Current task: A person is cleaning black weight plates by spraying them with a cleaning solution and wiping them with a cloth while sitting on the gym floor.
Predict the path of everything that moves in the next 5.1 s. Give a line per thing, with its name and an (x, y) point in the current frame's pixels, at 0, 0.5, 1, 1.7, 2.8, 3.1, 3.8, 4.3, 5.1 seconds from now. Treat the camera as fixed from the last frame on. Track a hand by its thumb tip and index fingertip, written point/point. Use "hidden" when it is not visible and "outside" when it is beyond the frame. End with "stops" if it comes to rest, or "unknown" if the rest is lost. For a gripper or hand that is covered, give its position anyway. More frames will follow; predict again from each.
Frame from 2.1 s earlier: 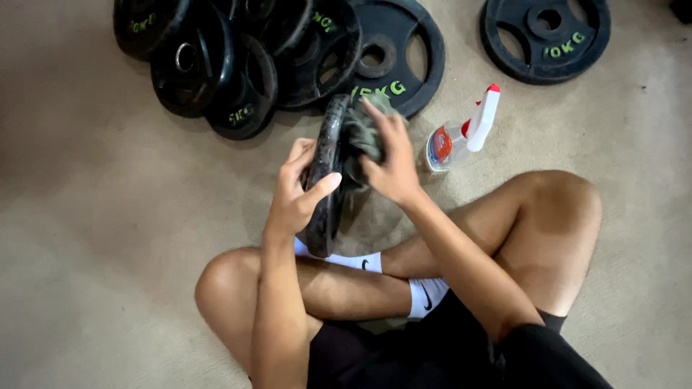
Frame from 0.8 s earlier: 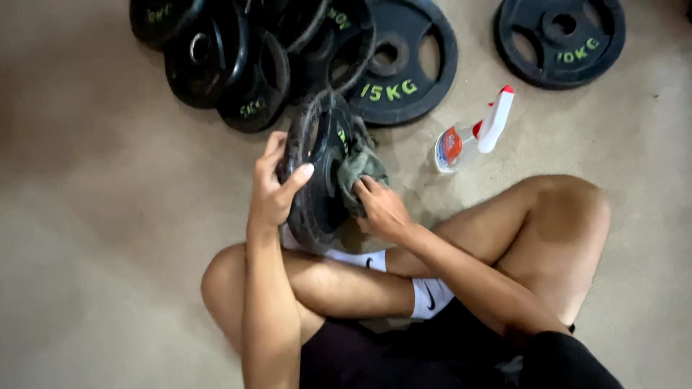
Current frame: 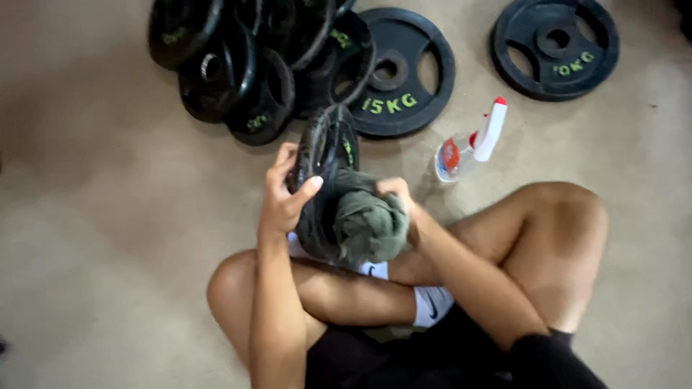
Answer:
black 10 kg weight plate: (325, 182) (324, 178) (325, 178) (324, 178) (333, 179) (327, 176) (327, 188) (317, 173) (315, 170)
grey-green cloth: (370, 219) (378, 186) (367, 218) (390, 140) (357, 148) (363, 195) (299, 98) (358, 152) (351, 207)
left hand: (320, 175)/(316, 169) (319, 178)/(314, 172) (324, 179)/(316, 173) (317, 179)/(311, 173) (335, 166)/(329, 163) (320, 160)/(323, 145) (299, 161)/(315, 153) (275, 160)/(292, 167) (277, 149)/(297, 154)
right hand: (355, 208)/(353, 203) (357, 189)/(355, 183) (361, 212)/(347, 194) (386, 188)/(385, 153) (357, 189)/(338, 156) (360, 170)/(341, 155) (338, 154)/(321, 115) (369, 201)/(364, 178) (353, 242)/(339, 224)

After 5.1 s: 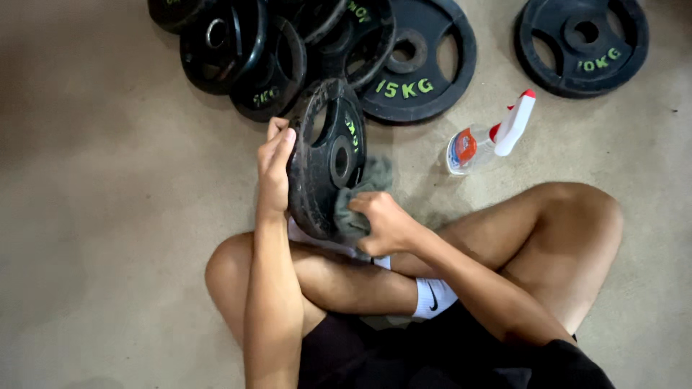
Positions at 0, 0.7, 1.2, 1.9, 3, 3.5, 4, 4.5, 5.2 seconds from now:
black 10 kg weight plate: (328, 159) (327, 162) (323, 164) (325, 165) (326, 161) (326, 160) (336, 162) (326, 166) (315, 170)
grey-green cloth: (360, 200) (356, 211) (350, 210) (357, 98) (363, 200) (353, 71) (381, 172) (377, 187) (345, 165)
left hand: (289, 134)/(310, 141) (292, 137)/(309, 123) (284, 139)/(297, 120) (290, 142)/(302, 123) (281, 128)/(288, 119) (295, 140)/(305, 119) (317, 136)/(320, 108) (303, 146)/(310, 120) (301, 145)/(308, 118)
right hand: (360, 237)/(346, 216) (360, 251)/(345, 227) (363, 248)/(347, 218) (369, 140)/(363, 90) (375, 229)/(349, 214) (362, 124)/(353, 87) (369, 224)/(371, 190) (380, 212)/(367, 187) (365, 194)/(354, 160)

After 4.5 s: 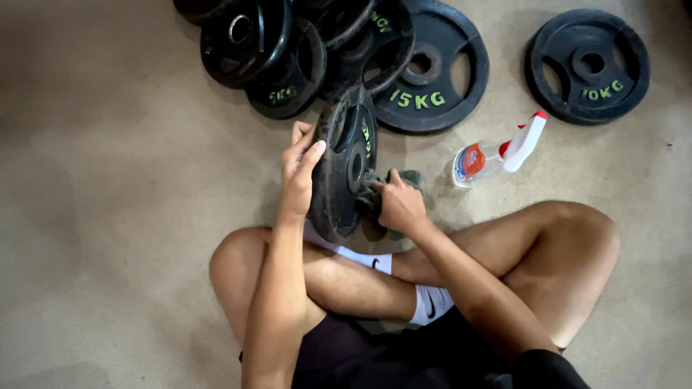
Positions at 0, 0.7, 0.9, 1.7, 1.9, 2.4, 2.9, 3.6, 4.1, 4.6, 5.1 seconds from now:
black 10 kg weight plate: (344, 164) (333, 168) (340, 174) (341, 172) (335, 174) (344, 168) (345, 171) (343, 168) (349, 172) (348, 172) (325, 171)
grey-green cloth: (385, 191) (362, 167) (357, 92) (355, 74) (315, 94) (375, 98) (381, 175) (382, 189) (376, 124) (377, 187) (376, 217)
left hand: (324, 143)/(331, 119) (322, 142)/(329, 117) (322, 143)/(330, 119) (323, 144)/(332, 121) (310, 146)/(319, 140) (325, 144)/(332, 110) (326, 144)/(331, 109) (327, 150)/(333, 117) (337, 145)/(346, 118) (332, 147)/(353, 125) (305, 157)/(310, 166)
right hand: (386, 216)/(375, 191) (379, 195)/(372, 160) (375, 154)/(368, 102) (372, 140)/(339, 90) (358, 149)/(308, 125) (383, 142)/(373, 106) (385, 207)/(374, 180) (378, 200)/(363, 182) (367, 165)/(353, 143) (365, 230)/(358, 188) (384, 252)/(371, 236)

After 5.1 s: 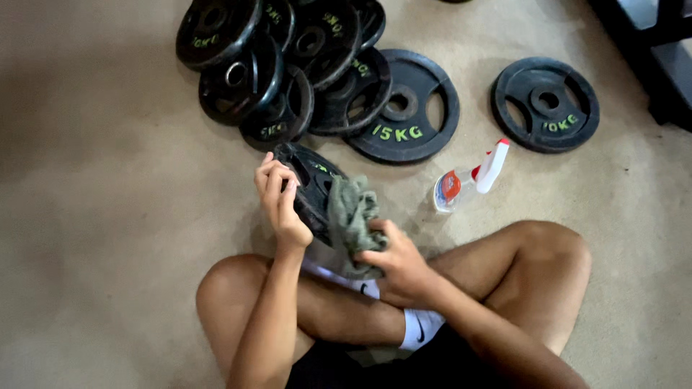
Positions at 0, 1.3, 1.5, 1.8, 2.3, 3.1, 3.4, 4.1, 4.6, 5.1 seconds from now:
black 10 kg weight plate: (311, 194) (359, 202) (362, 204) (360, 189) (340, 190) stops
grey-green cloth: (355, 224) (421, 238) stops
spray bottle with white and red trigger: (467, 180) (467, 180) (467, 180) (467, 180) (467, 180) (419, 207) (399, 191) (417, 226) (422, 208) (400, 200)
left hand: (293, 182)/(297, 191) (301, 178)/(300, 204) (314, 179)/(312, 206) (341, 163)/(334, 160) (321, 166)/(315, 153) (320, 174)/(317, 148) (323, 175)/(317, 149) (322, 176)/(314, 148) (325, 180)/(318, 152) (317, 177)/(322, 154)
right hand: (370, 273)/(356, 257) (395, 219)/(392, 204) (402, 201)/(397, 177) (393, 216)/(411, 180) (436, 246)/(428, 238) (399, 203)/(388, 176) (381, 193)/(375, 173) (395, 240)/(378, 229) (396, 220)/(387, 201) (382, 198)/(371, 178)

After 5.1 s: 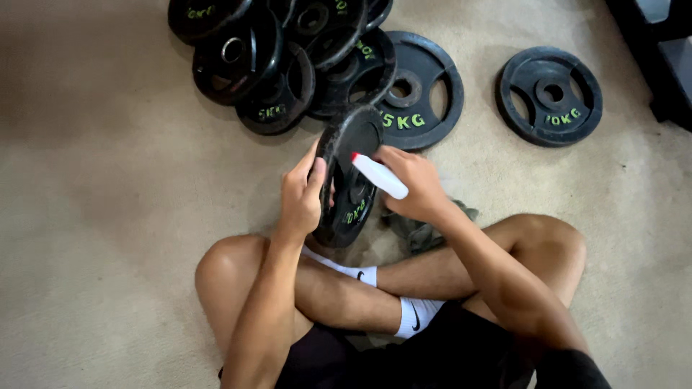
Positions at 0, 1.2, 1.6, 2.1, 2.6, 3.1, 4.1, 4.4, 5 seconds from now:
black 10 kg weight plate: (347, 177) (347, 170) (366, 169) (357, 168) (343, 169) (337, 167) (346, 163) (345, 171) (349, 171)
grey-green cloth: (424, 227) (424, 227) (424, 227) (424, 227) (424, 227) (407, 207) (354, 218) (369, 210) (390, 150)
spray bottle with white and red trigger: (403, 188) (433, 189) (429, 185) (481, 152) (494, 163) stops
left hand: (323, 161)/(328, 137) (330, 153)/(316, 133) (360, 163)/(351, 135) (331, 152)/(338, 128) (304, 159)/(314, 127) (307, 156)/(312, 131) (322, 158)/(323, 125) (319, 156)/(323, 127) (328, 147)/(332, 130)
right hand: (385, 186)/(375, 164) (413, 191)/(410, 165) (399, 200)/(394, 173) (461, 141)/(485, 124) (500, 152)/(556, 125) (423, 224)/(437, 204) (363, 246)/(361, 209) (374, 233)/(367, 194) (388, 151)/(400, 132)

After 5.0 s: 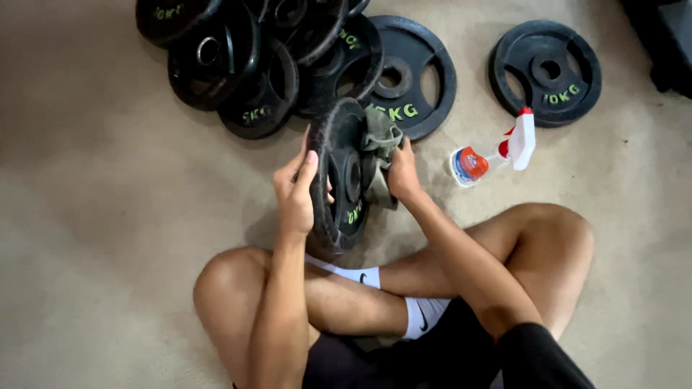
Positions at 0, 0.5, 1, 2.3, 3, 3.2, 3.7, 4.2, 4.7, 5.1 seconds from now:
black 10 kg weight plate: (338, 176) (344, 159) (349, 153) (353, 162) (356, 169) (358, 167) (358, 165) (351, 164) (350, 170) (348, 176)
grey-green cloth: (379, 153) (362, 165) (366, 189) (397, 172) (372, 222) (382, 209) (392, 191) (381, 205) stops
left hand: (313, 154)/(317, 133) (327, 137)/(339, 130) (337, 132)/(344, 108) (350, 153)/(346, 111) (352, 157)/(349, 114) (357, 162)/(353, 117) (348, 160)/(342, 118) (329, 150)/(325, 111) (331, 155)/(326, 115) (318, 153)/(326, 121)
right hand: (380, 146)/(391, 125) (375, 146)/(388, 129) (363, 203)/(374, 171) (384, 198)/(383, 178) (372, 213)/(364, 177) (386, 215)/(386, 174) (383, 200)/(374, 181) (367, 255)/(362, 218) (369, 238)/(364, 208) (372, 241)/(365, 208)

